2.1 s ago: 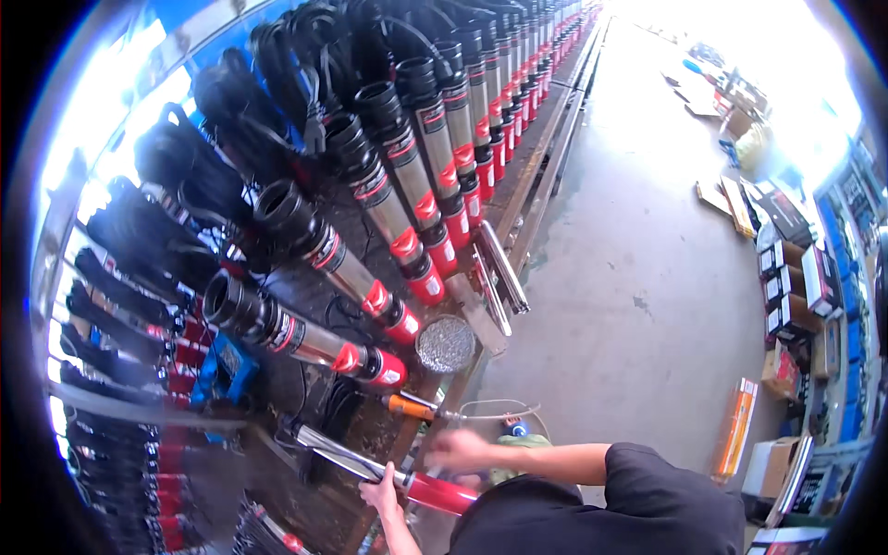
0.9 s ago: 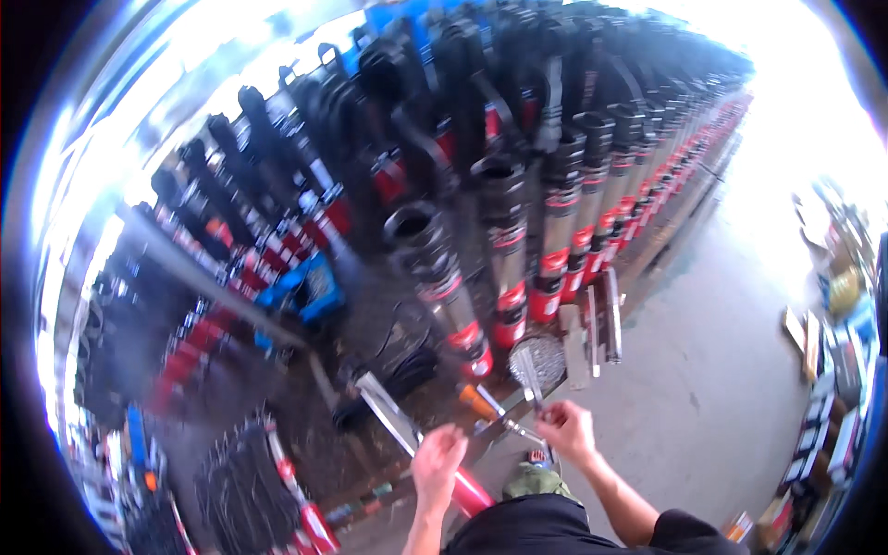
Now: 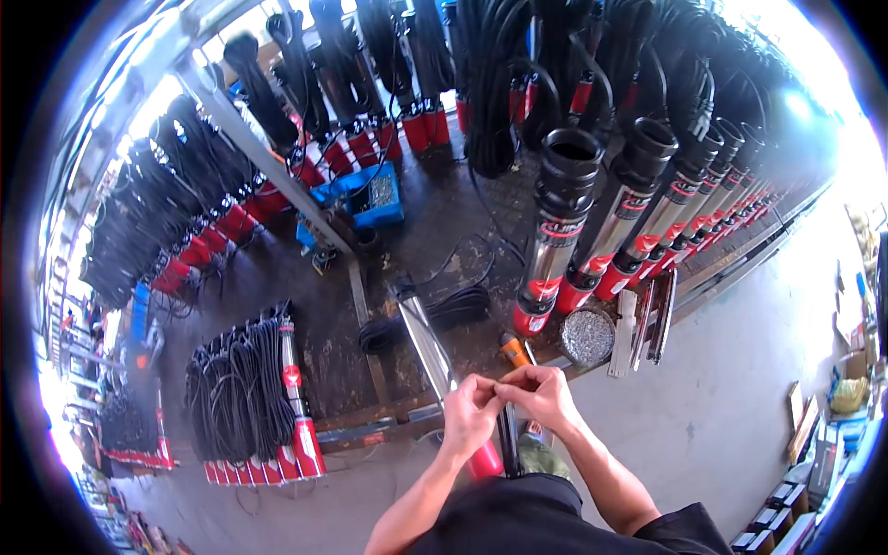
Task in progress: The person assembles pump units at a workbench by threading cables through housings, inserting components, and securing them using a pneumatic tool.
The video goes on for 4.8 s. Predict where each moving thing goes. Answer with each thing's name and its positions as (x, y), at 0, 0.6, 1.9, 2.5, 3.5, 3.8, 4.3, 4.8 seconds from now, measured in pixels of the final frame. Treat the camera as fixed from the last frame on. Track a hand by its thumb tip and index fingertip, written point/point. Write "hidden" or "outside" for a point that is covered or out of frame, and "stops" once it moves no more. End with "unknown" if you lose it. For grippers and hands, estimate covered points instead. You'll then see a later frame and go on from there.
steel and red pump with black cable: (444, 377) (449, 383) (467, 365) (460, 361) (456, 382) (451, 380) (470, 375) (477, 372)
long steel cable guard strip: (508, 437) (460, 376) (451, 318) (434, 340) (445, 364) (441, 358) (446, 354) (447, 352)
left hand: (503, 391)/(498, 389) (409, 296)/(421, 304) (410, 261)/(417, 270) (408, 268)/(411, 273) (428, 313)/(399, 308) (426, 312)/(398, 308) (431, 313)/(403, 310) (433, 311)/(404, 304)
right hand: (503, 387)/(505, 382) (458, 392)/(464, 382) (451, 329)/(458, 313) (437, 360)/(442, 336) (600, 347)/(606, 345) (595, 348)/(598, 346) (556, 341)/(559, 338) (420, 298)/(419, 296)

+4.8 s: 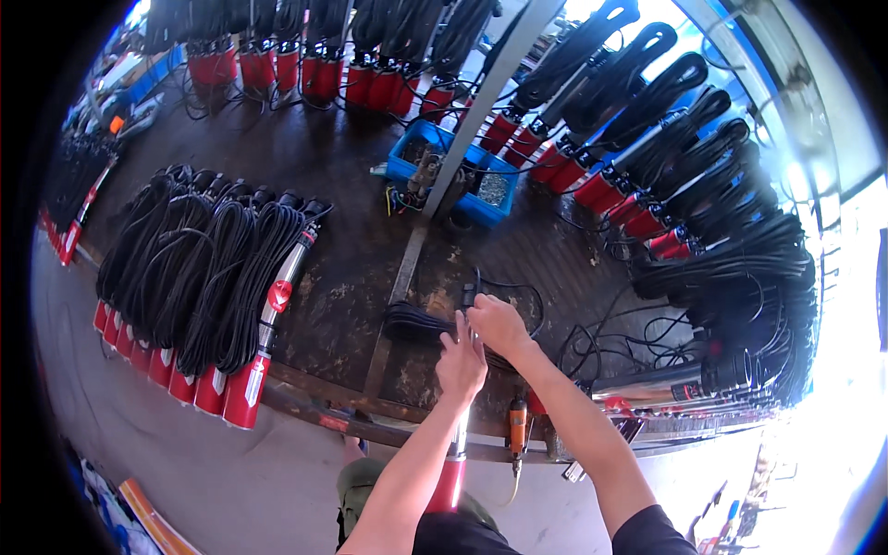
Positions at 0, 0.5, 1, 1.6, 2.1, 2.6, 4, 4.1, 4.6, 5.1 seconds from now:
orange pneumatic screwdriver: (518, 426) (518, 426) (515, 421) (512, 416) (532, 410) (568, 328) (542, 307) (539, 308) (540, 307) (546, 312)
right hand: (474, 319)/(474, 316) (485, 303)/(487, 303) (479, 319)/(483, 315) (514, 414)/(494, 411) (529, 403)/(510, 408) (525, 306)/(539, 288) (512, 297)/(524, 291) (510, 297)/(521, 292) (508, 296)/(516, 292) (518, 298)/(525, 291)

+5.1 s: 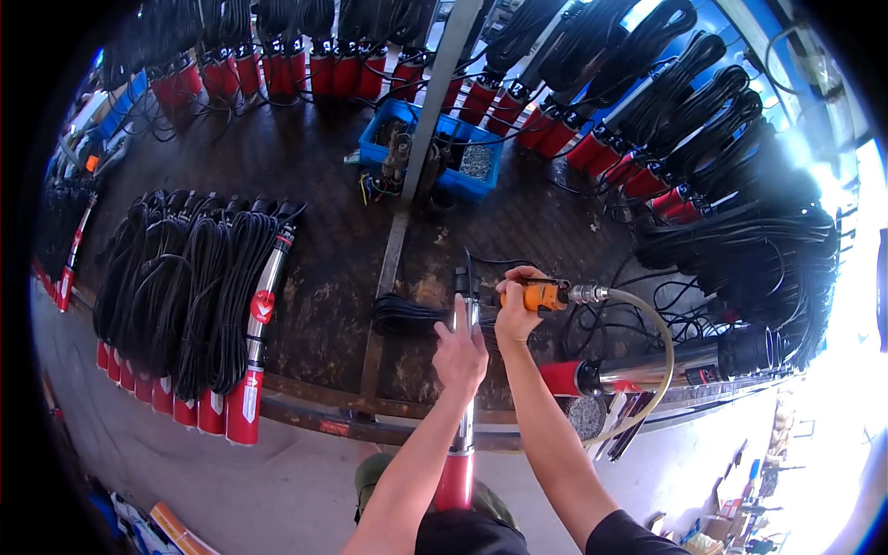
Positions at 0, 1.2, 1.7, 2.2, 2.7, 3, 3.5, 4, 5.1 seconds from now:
steel and red pump with black cable: (465, 402) (464, 403) (464, 409) (476, 407) (505, 421) hidden hidden hidden (467, 407)
long steel cable guard strip: (469, 377) (468, 378) (469, 383) (479, 384) (514, 395) hidden hidden hidden (473, 382)
orange pneumatic screwdriver: (541, 296) (527, 279) (521, 280) (551, 343) (556, 537) (583, 536) (595, 505) (606, 471) (543, 503)
left hand: (477, 328)/(456, 298) (485, 329)/(452, 306) (487, 330)/(451, 309) (486, 328)/(452, 309) (567, 419)/(564, 417) (556, 394)/(556, 390) (567, 393)/(562, 401) (522, 412)/(518, 421) (470, 436)/(471, 449)
right hand: (512, 280)/(519, 271) (494, 273)/(500, 264) (488, 276)/(493, 268) (521, 318)/(527, 314) (550, 517)/(561, 515) (584, 546)/(574, 524) (604, 500)/(601, 492) (590, 460)/(602, 452) (516, 481)/(528, 478)

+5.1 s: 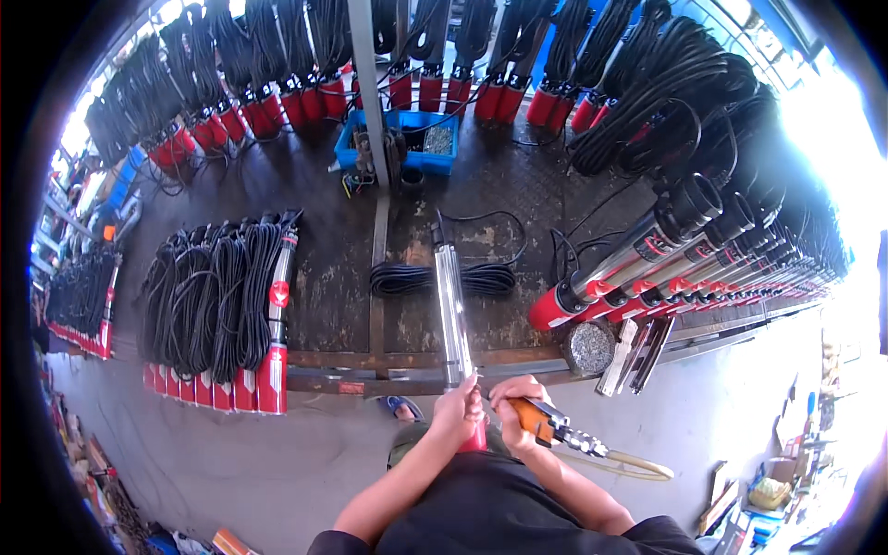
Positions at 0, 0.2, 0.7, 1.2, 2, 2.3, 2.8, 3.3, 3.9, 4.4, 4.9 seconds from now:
orange pneumatic screwdriver: (534, 419) (519, 395) (519, 355) (513, 369) (525, 355) (536, 382) (549, 384) (528, 393) (535, 393) (528, 396) (518, 370)
left hand: (470, 373)/(473, 386) (461, 373)/(464, 378) (475, 367)/(456, 382) (479, 366)/(463, 377) (432, 368)/(439, 366) (446, 375)/(450, 377) (455, 371)/(462, 378) (458, 362)/(464, 373) (456, 364)/(466, 370) stops
right hand: (503, 398)/(513, 392) (487, 380)/(495, 373) (491, 349)/(497, 338) (484, 359)/(488, 352) (495, 347)/(500, 337) (506, 373)/(516, 360) (519, 374)/(531, 362) (501, 381)/(511, 370) (506, 380)/(519, 368) (501, 380)/(512, 372) (493, 360)/(503, 351)

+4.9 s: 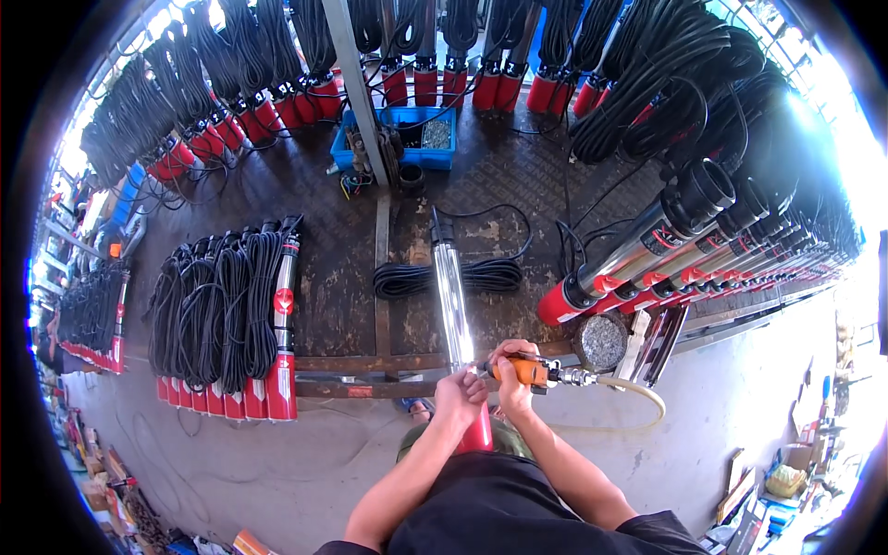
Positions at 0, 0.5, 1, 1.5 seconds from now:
steel and red pump with black cable: (458, 336) (459, 339) (457, 340) (439, 344)
long steel cable guard strip: (457, 309) (457, 312) (455, 312) (437, 315)
orange pneumatic screwdriver: (527, 370) (519, 358) (518, 348) (542, 355)
left hand: (468, 369)/(477, 364) (467, 371)/(468, 388) (468, 366)/(466, 385) (464, 372)/(423, 360)
right hand: (501, 361)/(511, 351) (491, 350)/(497, 343) (491, 344)/(495, 334) (554, 340)/(521, 345)

